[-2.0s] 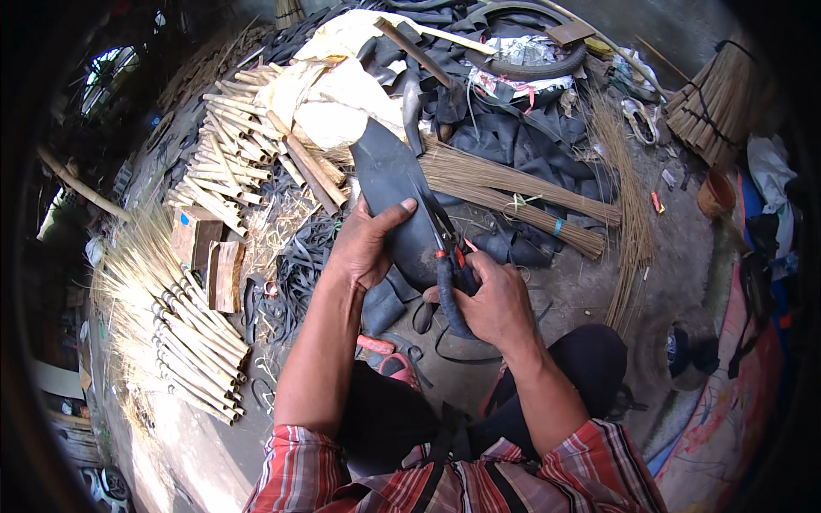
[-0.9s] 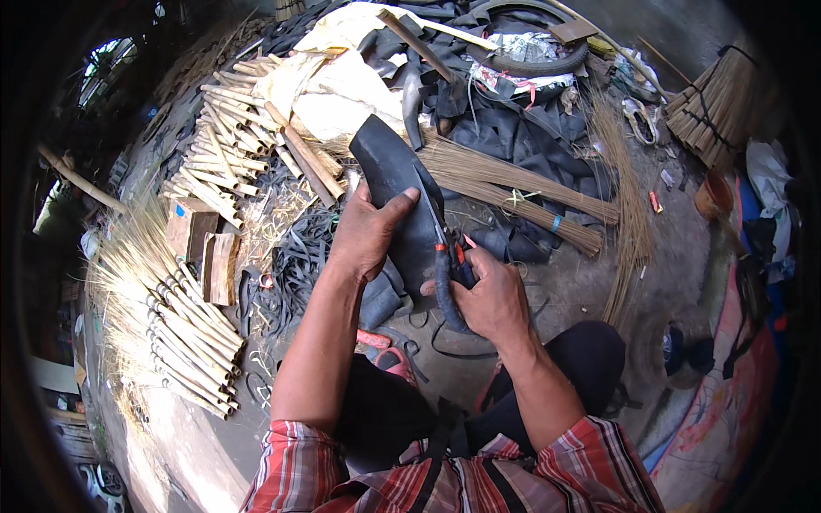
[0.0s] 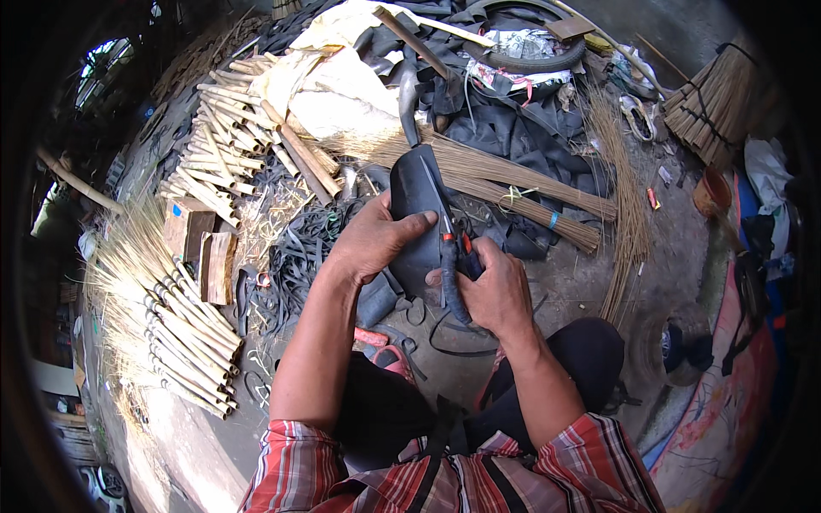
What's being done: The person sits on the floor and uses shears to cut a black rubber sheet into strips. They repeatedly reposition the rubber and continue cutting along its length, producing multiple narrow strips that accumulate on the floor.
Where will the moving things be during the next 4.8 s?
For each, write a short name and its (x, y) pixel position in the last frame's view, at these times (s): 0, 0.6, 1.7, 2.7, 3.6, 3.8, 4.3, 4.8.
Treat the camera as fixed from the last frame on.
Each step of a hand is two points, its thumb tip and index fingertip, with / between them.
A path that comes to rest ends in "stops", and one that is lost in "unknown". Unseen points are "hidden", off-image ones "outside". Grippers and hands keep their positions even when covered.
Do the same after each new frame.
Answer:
black rubber sheet: (418, 203) (431, 224) (498, 258) (386, 164) (415, 183) (408, 180) (416, 183) (422, 188)
shears with wrapped handles: (453, 240) (461, 231) (626, 217) (449, 260) (459, 249) (459, 250) (460, 245) (461, 242)
left hand: (436, 221)/(436, 204) (445, 245)/(452, 234) (455, 290)/(456, 281) (406, 180)/(403, 168) (433, 204)/(432, 194) (423, 193)/(422, 185) (433, 191)/(435, 184) (439, 189)/(438, 189)
right hand: (434, 274)/(468, 264) (432, 259)/(463, 249) (610, 199)/(611, 204) (429, 308)/(443, 288) (439, 283)/(448, 275) (441, 286)/(448, 281) (437, 281)/(452, 275) (440, 274)/(455, 275)

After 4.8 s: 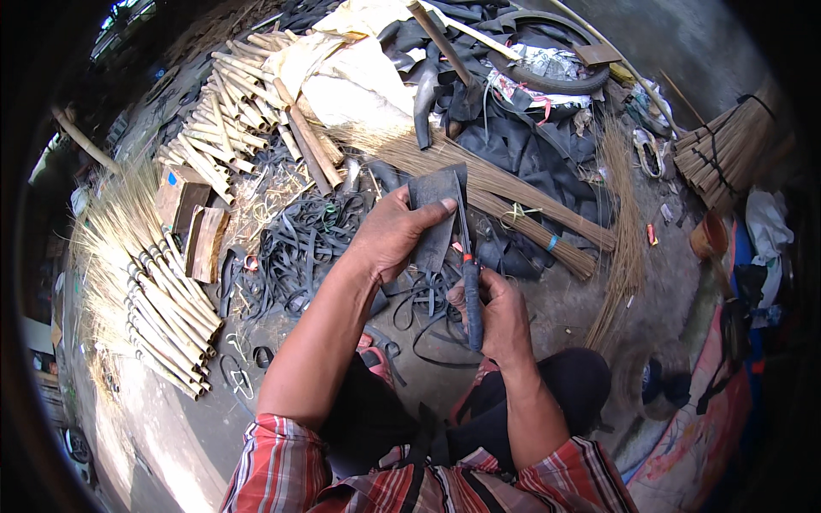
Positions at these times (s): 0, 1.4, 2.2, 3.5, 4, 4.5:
black rubber sheet: (437, 199) (450, 206) (443, 204) (442, 226) (439, 227) (439, 211)
left hand: (455, 203)/(452, 201) (465, 221)/(466, 208) (459, 220)/(460, 202) (460, 218)/(460, 195) (454, 213)/(452, 192) (459, 219)/(454, 194)
right hand: (443, 290)/(457, 291) (446, 284)/(463, 282) (440, 282)/(456, 279) (446, 287)/(462, 287) (446, 289)/(461, 281) (442, 288)/(474, 282)

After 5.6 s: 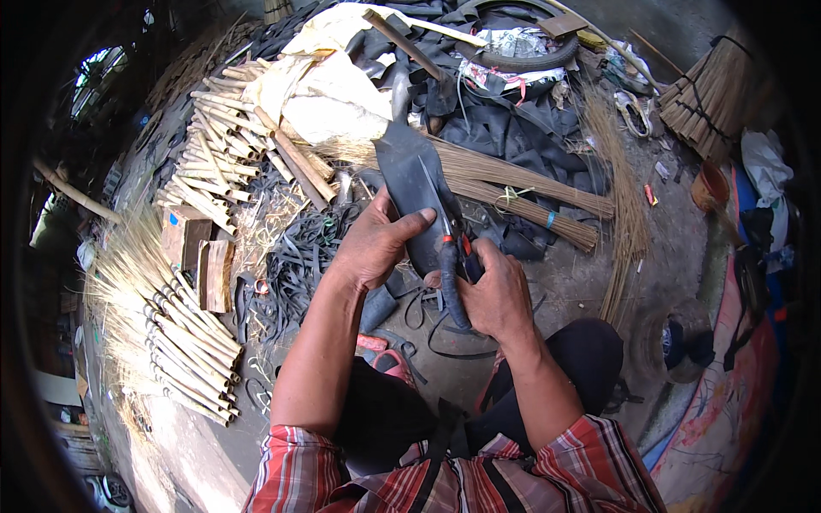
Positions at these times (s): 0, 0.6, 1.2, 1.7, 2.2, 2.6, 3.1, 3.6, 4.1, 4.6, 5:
black rubber sheet: (412, 192) (404, 193) (403, 187) (411, 192) (413, 198) (416, 206) (417, 217) (423, 218) (414, 220) (519, 252) (448, 186)
shears with wrapped handles: (450, 241) (447, 247) (445, 249) (448, 246) (448, 246) (445, 246) (447, 242) (451, 235) (461, 237) (633, 218) (560, 197)
left hand: (434, 211)/(427, 181) (423, 206)/(415, 179) (420, 202)/(415, 181) (427, 210)/(423, 185) (427, 209)/(427, 185) (430, 215)/(432, 191) (435, 228)/(434, 203) (435, 238)/(440, 218) (429, 206)/(426, 187) (473, 278)/(471, 278) (414, 181)/(431, 181)
right hand: (427, 278)/(469, 263) (420, 286)/(469, 275) (422, 285)/(467, 269) (421, 284)/(466, 273) (425, 279)/(465, 268) (417, 277)/(459, 253) (423, 274)/(460, 260) (426, 269)/(461, 261) (433, 271)/(451, 254) (602, 209)/(606, 210) (534, 216)/(527, 226)

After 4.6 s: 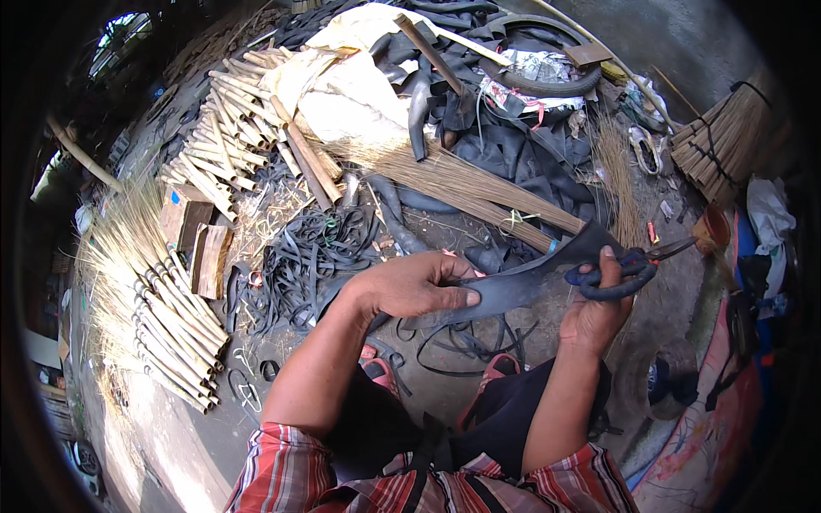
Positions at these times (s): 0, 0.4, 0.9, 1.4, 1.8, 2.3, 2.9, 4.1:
black rubber sheet: (523, 282) (464, 209) (406, 176) (425, 196) (426, 198) (441, 214) (439, 208) (445, 219)
shears with wrapped handles: (638, 260) (570, 232) (457, 277) (460, 272) (460, 269) (466, 263) stops
left hand: (475, 302)/(472, 301) (431, 201)/(447, 202) (410, 193)/(403, 175) (435, 218)/(427, 197) (438, 224)/(432, 206) (452, 239)/(449, 217) (453, 229)/(452, 213) (457, 236)/(459, 209)
right hand: (610, 249)/(612, 249) (542, 249)/(534, 257) (434, 308)/(449, 307) (438, 302)/(453, 305) (436, 293)/(451, 295) (440, 292)/(454, 292) (437, 294)/(460, 290) (442, 282)/(460, 276)

